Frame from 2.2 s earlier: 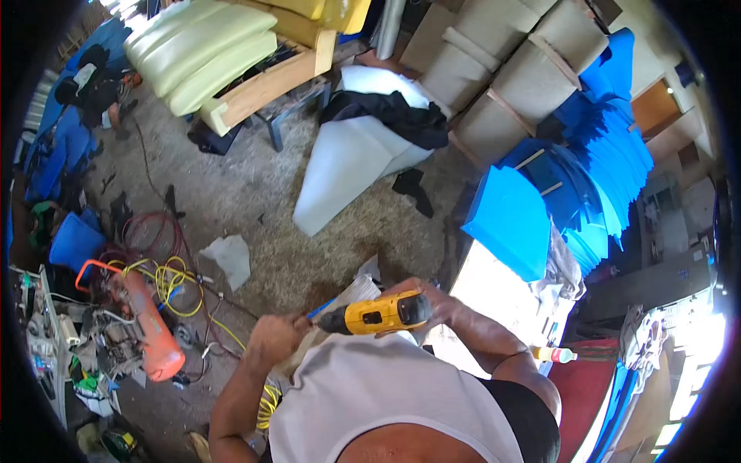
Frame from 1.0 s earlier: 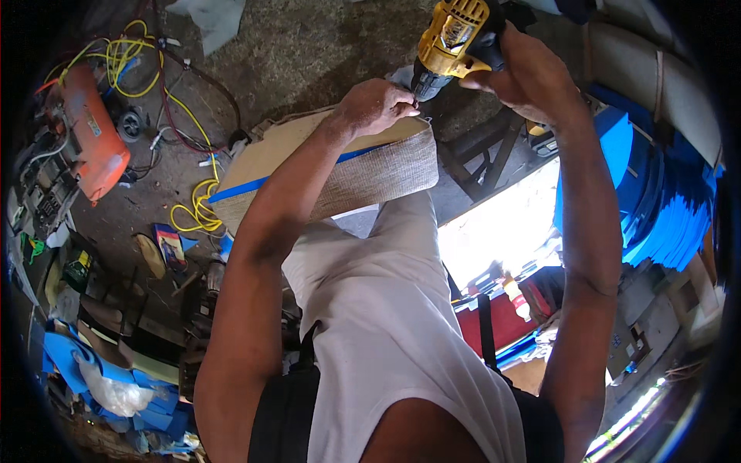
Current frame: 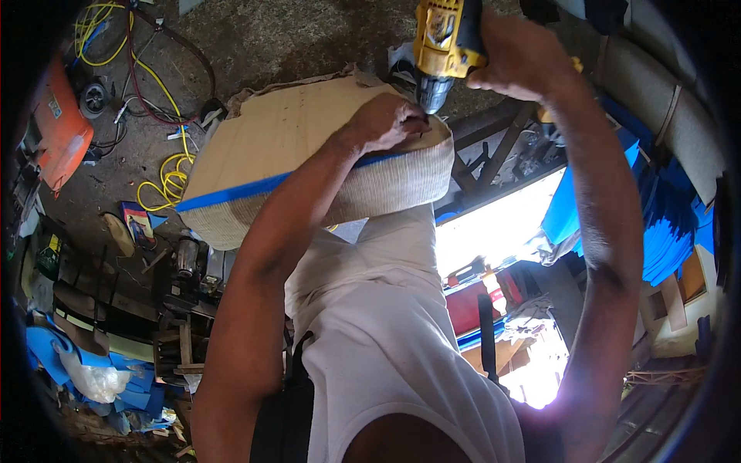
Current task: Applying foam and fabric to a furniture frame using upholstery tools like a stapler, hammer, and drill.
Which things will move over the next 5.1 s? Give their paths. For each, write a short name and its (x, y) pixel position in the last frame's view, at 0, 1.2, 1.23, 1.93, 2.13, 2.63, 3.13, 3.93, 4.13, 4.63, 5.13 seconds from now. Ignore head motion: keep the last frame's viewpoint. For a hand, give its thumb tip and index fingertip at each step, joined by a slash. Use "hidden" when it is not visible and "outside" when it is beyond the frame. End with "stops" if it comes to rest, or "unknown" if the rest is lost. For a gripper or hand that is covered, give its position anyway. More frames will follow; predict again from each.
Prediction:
yellow and black cordless drill: (447, 42) (456, 49) (456, 48) (453, 52) (453, 52) (470, 51) (552, 180) (363, 137) (355, 129) (345, 86) (340, 92)
black screw: hidden hidden hidden hidden hidden hidden hidden hidden (183, 193) (222, 174) (230, 184)
left hand: (424, 126)/(421, 120) (429, 144)/(425, 139) (430, 144)/(425, 139) (429, 145)/(425, 139) (429, 146)/(425, 140) (413, 127)/(411, 124) (202, 109)/(209, 96) (171, 223)/(167, 196) (173, 212)/(176, 191) (212, 209)/(198, 189) (217, 213)/(207, 199)
right hand: (479, 78)/(485, 30) (489, 80)/(501, 61) (490, 80)/(501, 61) (490, 78)/(499, 60) (491, 79)/(500, 61) (494, 87)/(486, 48) (539, 188)/(537, 194) (362, 186)/(368, 146) (357, 179)/(362, 141) (330, 163)/(341, 112) (330, 167)/(333, 116)

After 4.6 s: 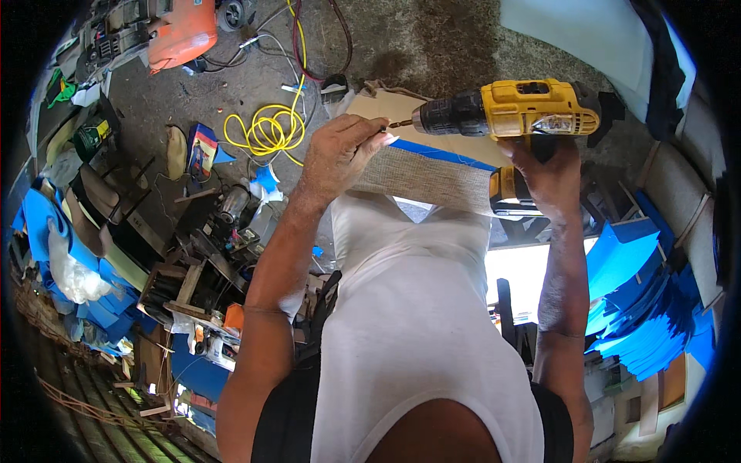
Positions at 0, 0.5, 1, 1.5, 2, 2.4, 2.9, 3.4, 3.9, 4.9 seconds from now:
yellow and black cordless drill: (527, 113) (521, 114) (427, 26) (387, 23) (385, 48) (393, 57) (389, 63) (396, 59) (588, 253) (549, 269)
black screw: (388, 126) (390, 137) (381, 92) (368, 102) (372, 129) (365, 127) (360, 128) (359, 122) stops
left hand: (387, 142)/(383, 124) (390, 148)/(387, 134) (384, 99)/(377, 102) (372, 103)/(367, 103) (366, 132)/(366, 131) (405, 11)/outside (417, 2)/(409, 8) (385, 19)/(383, 3) (484, 172)/(482, 150) (504, 210)/(519, 190)
right hand: (505, 148)/(515, 125) (501, 151)/(509, 125) (447, 61)/(462, 36) (412, 46)/(412, 21) (414, 80)/(416, 52) (417, 80)/(413, 52) (416, 81)/(421, 59) (415, 84)/(427, 60) (579, 244)/(569, 249) (539, 197)/(546, 187)

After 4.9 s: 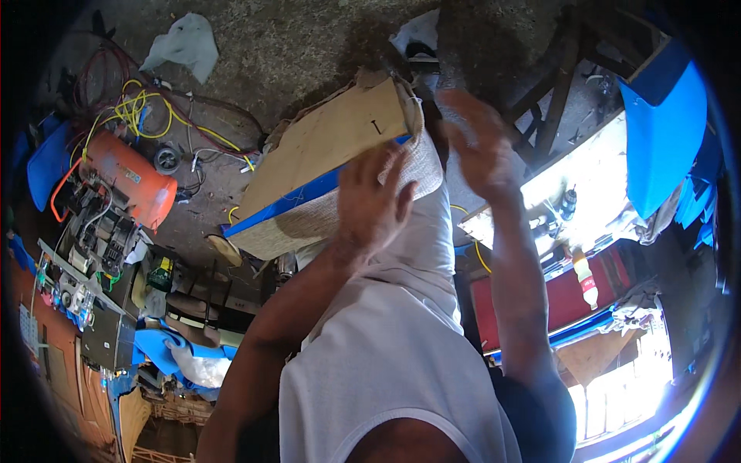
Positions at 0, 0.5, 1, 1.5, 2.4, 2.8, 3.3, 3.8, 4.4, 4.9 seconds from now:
plywood furniture panel with beige fabric and blue trim: (330, 168) (344, 175) (341, 177) (327, 168) (317, 172) (298, 174) (304, 172) (311, 177) (298, 183) (300, 181)
left hand: (414, 188)/(406, 154) (413, 207)/(413, 182) (421, 193)/(426, 170) (417, 182)/(420, 169) (232, 228)/(217, 211) (266, 241)/(254, 234) (272, 217)/(263, 201) (276, 235)/(271, 224) (249, 236)/(247, 224) (291, 256)/(274, 241)
right hand: (460, 132)/(461, 110) (440, 138)/(440, 136) (457, 144)/(456, 152) (443, 131)/(413, 117) (362, 180)/(339, 149) (275, 234)/(263, 226) (294, 237)/(277, 233) (303, 244)/(284, 239) (288, 240)/(270, 237) (282, 238)/(274, 226)

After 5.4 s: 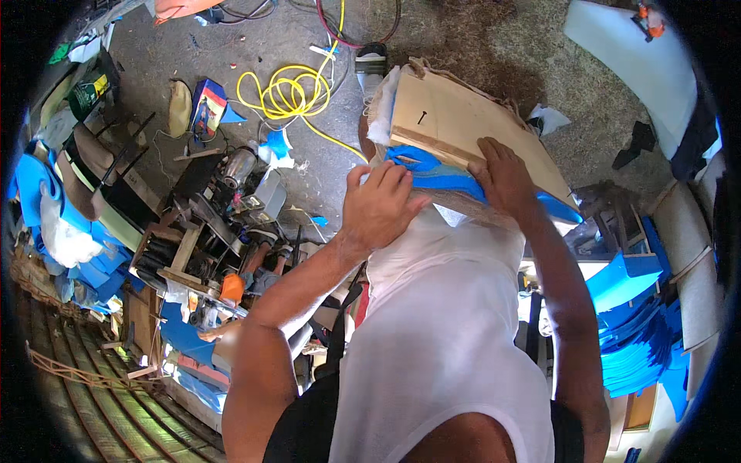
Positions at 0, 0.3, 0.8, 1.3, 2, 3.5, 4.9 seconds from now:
plywood furniture panel with beige fabric and blue trim: (465, 150) (473, 145) (471, 143) (477, 139) (478, 140) (482, 149) (479, 149)
left hand: (422, 198)/(415, 173) (494, 155)/(480, 147) (489, 153)/(477, 149) (495, 149)/(488, 141) (504, 147)/(490, 139) (473, 141)/(456, 129) (468, 174)/(469, 124)
right hand: (475, 163)/(486, 141) (474, 177)/(485, 155) (499, 155)/(505, 155) (506, 153)/(508, 153) (517, 154)/(519, 149) (577, 178)/(556, 178) (541, 162)/(531, 168)

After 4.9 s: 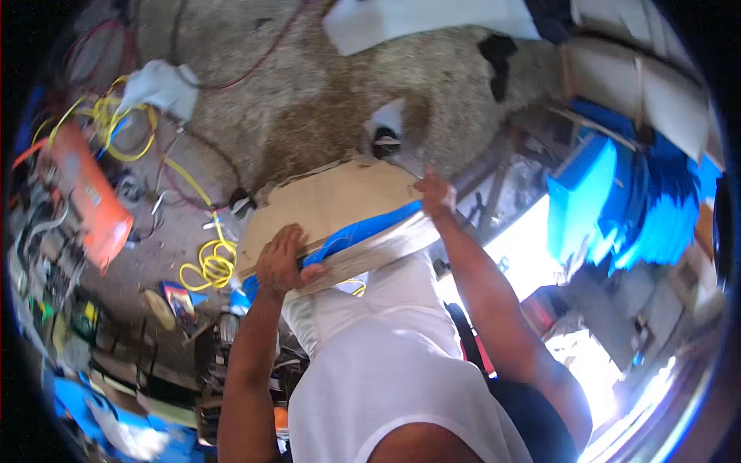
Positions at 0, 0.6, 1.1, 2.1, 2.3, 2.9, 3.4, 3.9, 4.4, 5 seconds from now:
yellow and black cordless drill: (475, 215) (499, 268) (498, 285) (404, 71) (336, 92) (276, 159) (278, 155) (273, 156) (251, 159) (251, 161)
plywood furniture panel with beige fabric and blue trim: (342, 226) (345, 220) (342, 233) (350, 215) stops
left hand: (324, 266)/(300, 230) (293, 242)/(285, 231) (308, 242)/(303, 238) (341, 228)/(335, 230) (343, 231)/(338, 230) (337, 228)/(333, 227) stops
right hand: (420, 176)/(420, 186) (487, 265)/(485, 266) (497, 287)/(492, 288) (430, 123)/(438, 94) (348, 140)/(367, 119) (301, 193)/(307, 167) (305, 189)/(305, 163) (302, 189)/(300, 162) (281, 183)/(271, 158) (278, 176)/(268, 155)

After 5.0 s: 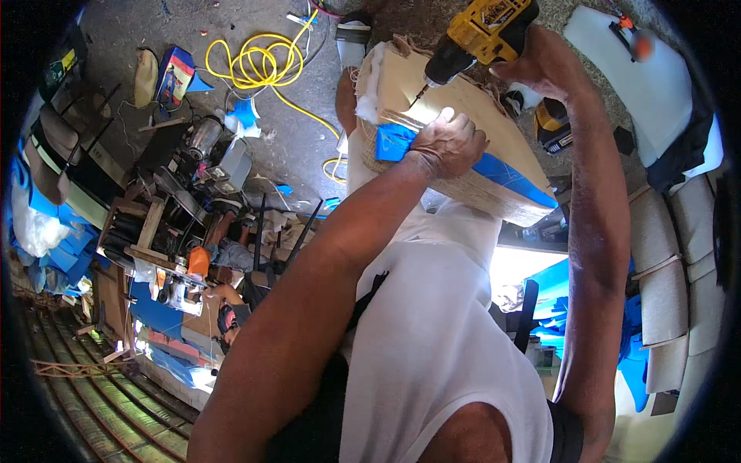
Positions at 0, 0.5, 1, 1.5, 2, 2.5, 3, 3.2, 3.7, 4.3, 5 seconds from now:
yellow and black cordless drill: (489, 28) (477, 35) (473, 36) (481, 44) (486, 56) (468, 66) (534, 74) (633, 208) (598, 239) (506, 267) (541, 275)
plywood furniture panel with beige fabric and blue trim: (457, 135) (456, 138) (450, 135) (452, 141) (451, 143) (451, 143) (451, 143) (451, 143) (453, 141) (464, 138) (442, 134)
black screw: (411, 105) (410, 107) (407, 106) (408, 108) (412, 109) (403, 118) hidden hidden hidden hidden hidden
left hand: (478, 145)/(469, 141) (475, 147)/(468, 142) (473, 147)/(465, 141) (473, 152)/(462, 143) (538, 12)/(523, 12) (529, 22)/(516, 19) (520, 11)/outside (545, 118)/(514, 94) (530, 203)/(534, 190) (519, 200)/(524, 194) (497, 216)/(515, 210)
right hand: (501, 66)/(502, 40) (501, 72)/(502, 49) (490, 79)/(495, 57) (480, 81)/(487, 54) (485, 91)/(493, 62) (479, 97)/(490, 68) (509, 109)/(526, 91) (604, 207)/(609, 197) (575, 238)/(576, 244) (494, 269)/(486, 257) (546, 173)/(538, 163)

